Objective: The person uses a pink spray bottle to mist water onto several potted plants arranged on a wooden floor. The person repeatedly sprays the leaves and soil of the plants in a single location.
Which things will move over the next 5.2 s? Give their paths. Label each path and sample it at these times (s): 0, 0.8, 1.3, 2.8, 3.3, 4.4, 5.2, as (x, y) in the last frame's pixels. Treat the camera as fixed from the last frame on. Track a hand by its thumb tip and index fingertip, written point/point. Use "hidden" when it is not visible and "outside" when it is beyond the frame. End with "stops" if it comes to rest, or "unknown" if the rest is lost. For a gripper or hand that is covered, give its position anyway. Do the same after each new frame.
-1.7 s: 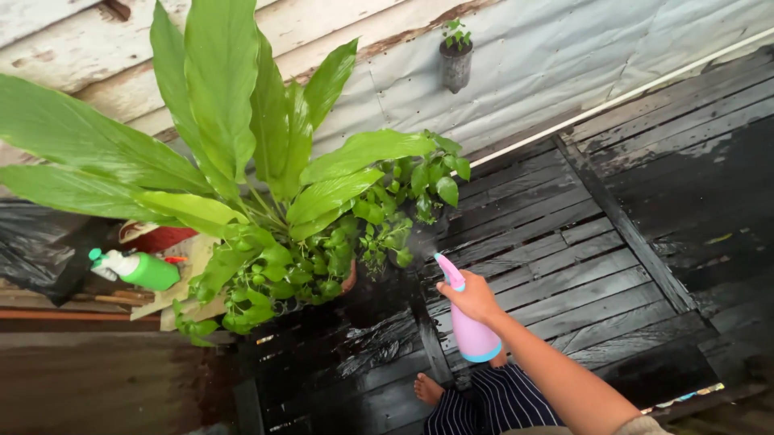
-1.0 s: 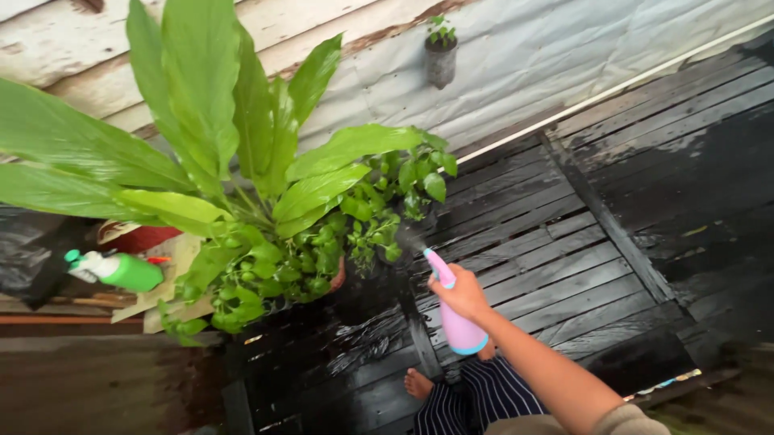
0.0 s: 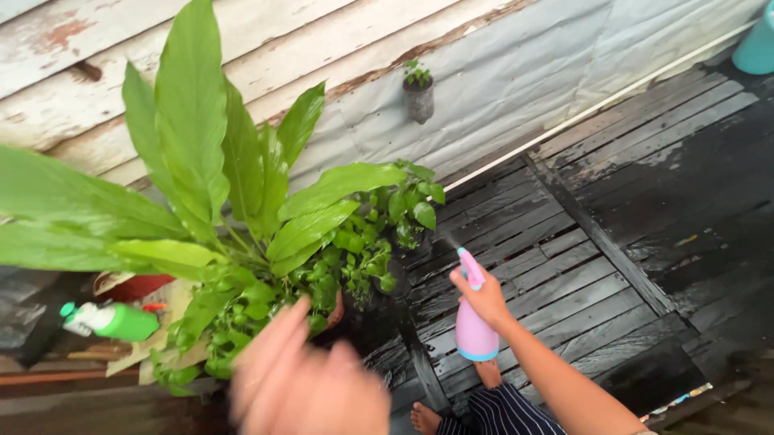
pink spray bottle: (475, 317) (477, 325) (473, 327) (471, 333) (472, 333) (487, 303) (493, 301)
left hand: (317, 338)/(316, 338) (471, 292)/(453, 275) (469, 293)/(451, 275) (464, 298)/(445, 286) (467, 300)/(451, 289) (490, 285)/(471, 269) (500, 280)/(479, 266)
right hand: (453, 274)/(456, 272) (445, 283)/(445, 285) (444, 281)/(448, 293) (443, 288)/(449, 300) (441, 292)/(458, 308) (465, 264)/(467, 255) (477, 259)/(481, 260)

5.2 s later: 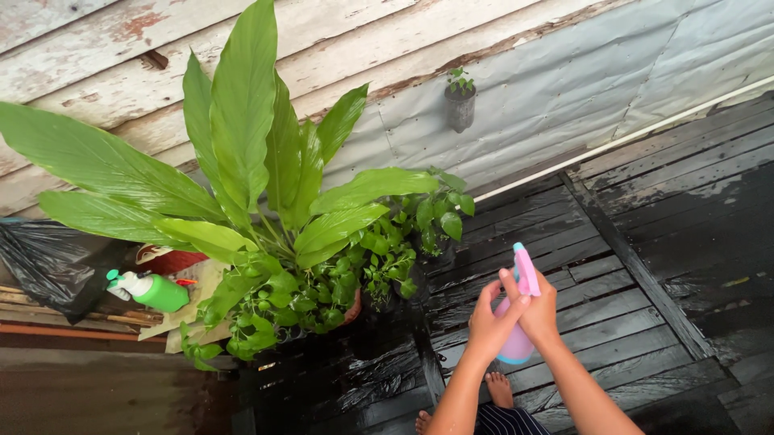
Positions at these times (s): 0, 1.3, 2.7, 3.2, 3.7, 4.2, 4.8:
pink spray bottle: (515, 319) (484, 366) (449, 377) (438, 369) (438, 371) (441, 373) (448, 377)
left hand: (525, 299)/(505, 282) (482, 333)/(468, 323) (438, 348)/(412, 335) (429, 349)/(398, 329) (426, 345)/(392, 334) (428, 346)/(398, 334) (427, 350)/(410, 336)
right hand: (503, 274)/(507, 277) (454, 325)/(474, 334) (406, 353)/(416, 354) (398, 350)/(399, 344) (393, 348)/(392, 340) (396, 348)/(403, 346) (402, 348)/(413, 350)

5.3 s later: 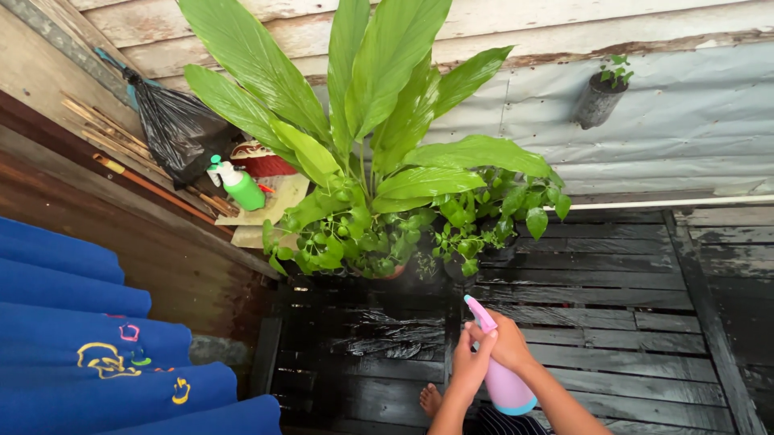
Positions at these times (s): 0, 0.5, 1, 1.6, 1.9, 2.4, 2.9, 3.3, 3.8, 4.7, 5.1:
pink spray bottle: (502, 369) (497, 368) (501, 367) (507, 362) (507, 350) (517, 361) (521, 362) (520, 362) (519, 359) (494, 313) (481, 301)
left hand: (493, 333)/(484, 326) (492, 334)/(474, 318) (496, 336)/(470, 320) (493, 334)/(474, 322) (501, 342)/(492, 328) (523, 356)/(512, 344) (527, 357)/(514, 345) (528, 357)/(515, 347) (525, 356)/(513, 343) (494, 307)/(493, 304) (485, 293)/(475, 285)
right hand: (470, 324)/(477, 333) (465, 323)/(467, 328) (474, 321)/(477, 322) (489, 306)/(488, 306) (504, 303)/(492, 292) (508, 298)/(507, 316) (511, 299)/(512, 318) (506, 297)/(510, 319) (504, 296)/(508, 318) (456, 262)/(469, 272) (444, 256)/(449, 257)

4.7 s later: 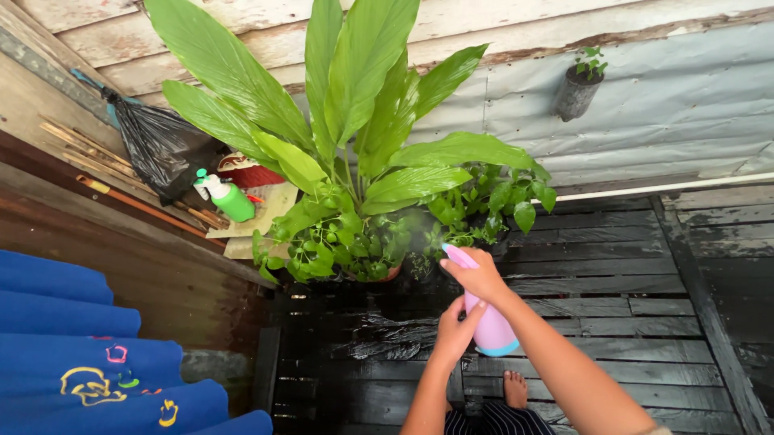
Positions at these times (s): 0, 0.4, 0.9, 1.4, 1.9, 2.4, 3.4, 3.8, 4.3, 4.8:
pink spray bottle: (484, 309) (470, 298) (472, 296) (473, 299) (469, 299) (467, 302) (458, 316) (459, 331) (460, 347) (527, 333)
left hand: (483, 303)/(482, 300) (472, 290)/(464, 282) (479, 290)/(469, 280) (478, 294)/(467, 283) (475, 294)/(464, 282) (471, 298)/(463, 287) (456, 311)/(454, 301) (445, 322)/(451, 314) (459, 341)/(454, 331) (531, 324)/(520, 317)
right hand: (443, 261)/(457, 269) (432, 255)/(437, 256) (425, 254)/(433, 261) (428, 256)/(437, 262) (425, 253)/(438, 262) (423, 259)/(434, 267) (403, 289)/(416, 290) (399, 301)/(413, 302) (420, 305)/(429, 306) (489, 284)/(499, 291)

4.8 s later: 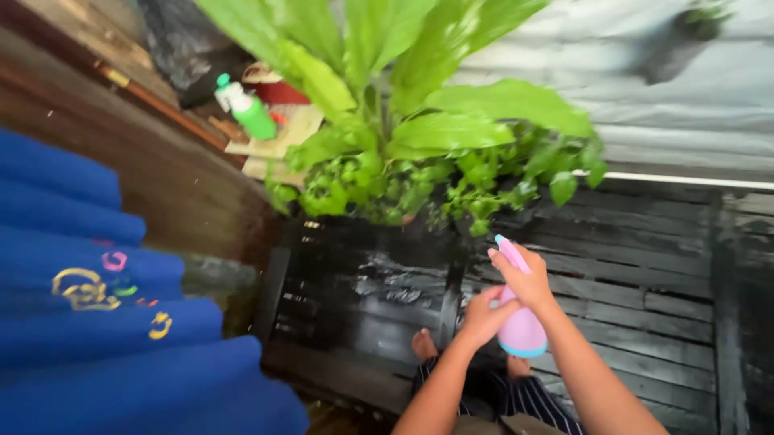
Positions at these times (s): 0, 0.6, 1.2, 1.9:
pink spray bottle: (518, 308) (588, 304) (606, 301) (615, 305)
left hand: (524, 301)/(514, 291) (603, 296)/(582, 288) (630, 295)/(601, 286) (641, 300)/(610, 292)
right hand: (489, 253)/(498, 261) (565, 241)/(567, 253) (600, 240)/(597, 254) (613, 243)/(609, 253)

